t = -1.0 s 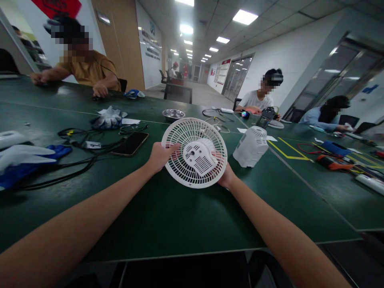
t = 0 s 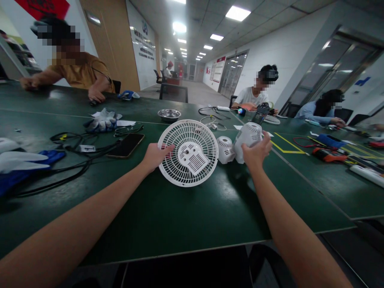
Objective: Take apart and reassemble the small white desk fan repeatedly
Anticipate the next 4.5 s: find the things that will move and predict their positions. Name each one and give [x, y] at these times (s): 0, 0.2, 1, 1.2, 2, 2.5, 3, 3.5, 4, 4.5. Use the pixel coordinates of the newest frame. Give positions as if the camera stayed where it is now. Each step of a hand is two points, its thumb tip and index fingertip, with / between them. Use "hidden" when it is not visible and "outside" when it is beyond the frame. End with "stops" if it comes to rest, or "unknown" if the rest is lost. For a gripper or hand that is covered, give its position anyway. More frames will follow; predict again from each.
white vented motor cover: [251, 135] [248, 135] [262, 119] [247, 122] [256, 127] [260, 127] [222, 135] [219, 145] stops
stack of white motor covers: [247, 145] [245, 143] [249, 129] [238, 134] [246, 140] [246, 144] stops
left hand: [174, 146]/[172, 148] [174, 146]/[173, 148] [175, 146]/[173, 148] [175, 146]/[173, 148] [174, 146]/[173, 148] [174, 147]/[172, 148] [174, 146]/[173, 148] [174, 147]/[173, 150] [174, 147]/[172, 151] [163, 134]/[171, 149]
right hand: [245, 145]/[261, 132] [239, 146]/[257, 137] [240, 138]/[260, 134] [230, 141]/[248, 135] [243, 143]/[262, 136] [248, 138]/[270, 131] [220, 147]/[233, 135] [218, 151]/[224, 143] [204, 151]/[195, 158] unknown

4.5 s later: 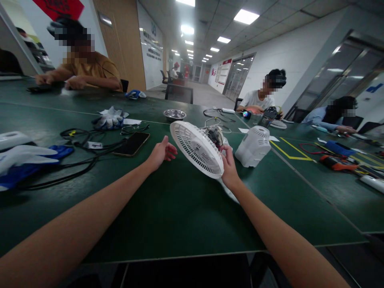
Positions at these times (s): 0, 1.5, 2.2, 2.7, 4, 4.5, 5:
white vented motor cover: [224, 145] [222, 146] [221, 145] [221, 145] [214, 141] [206, 140] [200, 151]
left hand: [169, 135]/[176, 150] [175, 146]/[173, 141] [175, 146]/[176, 145] [175, 146]/[176, 145] [175, 146]/[177, 145] [182, 151]/[186, 147] [185, 158]/[189, 148]

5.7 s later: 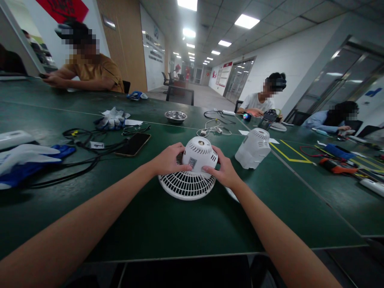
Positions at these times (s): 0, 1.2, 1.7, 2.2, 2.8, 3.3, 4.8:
white round fan grille with motor: [187, 174] [186, 174] [191, 170] [192, 171] [192, 171] [192, 171] [191, 166]
left hand: [191, 168]/[190, 157] [193, 169]/[193, 153] [190, 168]/[193, 139] [196, 177]/[196, 137] [196, 176]/[197, 140] [194, 179]/[196, 141] [173, 142]/[174, 145]
right hand: [203, 168]/[208, 146] [199, 170]/[207, 145] [201, 174]/[210, 143] [208, 175]/[207, 144] [207, 176]/[207, 146] [206, 177]/[206, 147] [211, 166]/[218, 141]

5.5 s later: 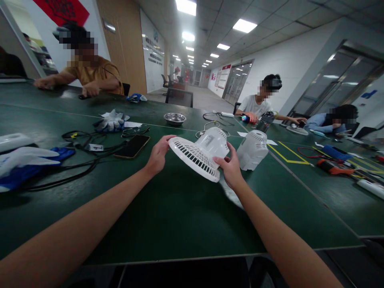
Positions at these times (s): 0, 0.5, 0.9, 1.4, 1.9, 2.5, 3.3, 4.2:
white vented motor cover: [213, 145] [210, 153] [220, 147] [229, 155] stops
white vented motor cover: [256, 142] [256, 142] [256, 142] [256, 142] [255, 142] [252, 142] [251, 142] [266, 128]
stack of white motor covers: [251, 152] [251, 152] [251, 152] [251, 152] [251, 151] [249, 150] [248, 150] [254, 137]
left hand: [166, 140]/[175, 137] [182, 153]/[181, 152] [182, 154]/[181, 154] [180, 154]/[178, 153] stops
right hand: [214, 157]/[226, 143] [214, 155]/[204, 159] [223, 152]/[224, 142] [227, 159]/[232, 149] [246, 153]/[264, 144] [243, 150]/[256, 150] [241, 153]/[256, 150] [247, 142]/[268, 139]

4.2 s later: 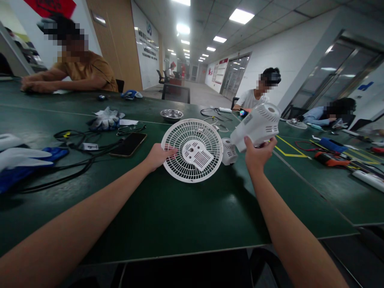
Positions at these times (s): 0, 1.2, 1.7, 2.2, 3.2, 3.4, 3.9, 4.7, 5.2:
white round fan grille with motor: [192, 150] [191, 151] [191, 150] [191, 151] [192, 151] [192, 151] [192, 150] [194, 145] [184, 163]
white vented motor cover: [265, 122] [259, 132] [262, 132] [264, 126] [221, 147] stops
stack of white motor covers: [252, 130] [249, 143] [251, 144] [249, 147] stops
left hand: [177, 151]/[177, 151] [177, 151]/[177, 150] [177, 151]/[176, 150] [178, 151]/[176, 150] [177, 151]/[176, 151] [177, 151]/[176, 150] [177, 151]/[176, 150] [160, 132]/[175, 148] [169, 143]/[174, 146]
right hand: [245, 137]/[267, 133] [251, 140]/[266, 137] [254, 141]/[271, 134] [254, 139]/[279, 131] [223, 154]/[224, 155] [217, 151]/[214, 161] [211, 150]/[201, 159] [215, 152]/[215, 146] [204, 168]/[208, 150]

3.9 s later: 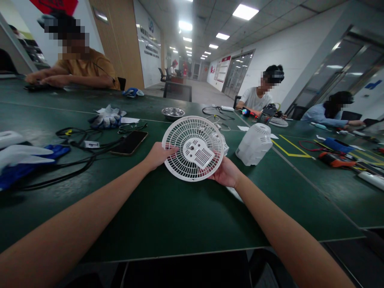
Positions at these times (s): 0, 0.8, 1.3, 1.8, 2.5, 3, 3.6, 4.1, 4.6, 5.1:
white round fan grille with motor: [193, 149] [196, 144] [186, 162] stops
white vented motor cover: [223, 146] [223, 146] [223, 146] [223, 146] [215, 145] [216, 146] [216, 146] [217, 145] [219, 143] [207, 137]
left hand: [178, 150]/[177, 149] [161, 131]/[176, 146] [171, 141]/[176, 144] [173, 144]/[177, 146] stops
right hand: [213, 149]/[203, 158] [217, 151]/[217, 145] [206, 167]/[210, 149] [222, 153]/[223, 148] [227, 153]/[224, 148] [229, 154]/[224, 149] [229, 154]/[224, 150] [220, 152]/[230, 137] [223, 148]/[230, 142] [215, 150]/[224, 138]

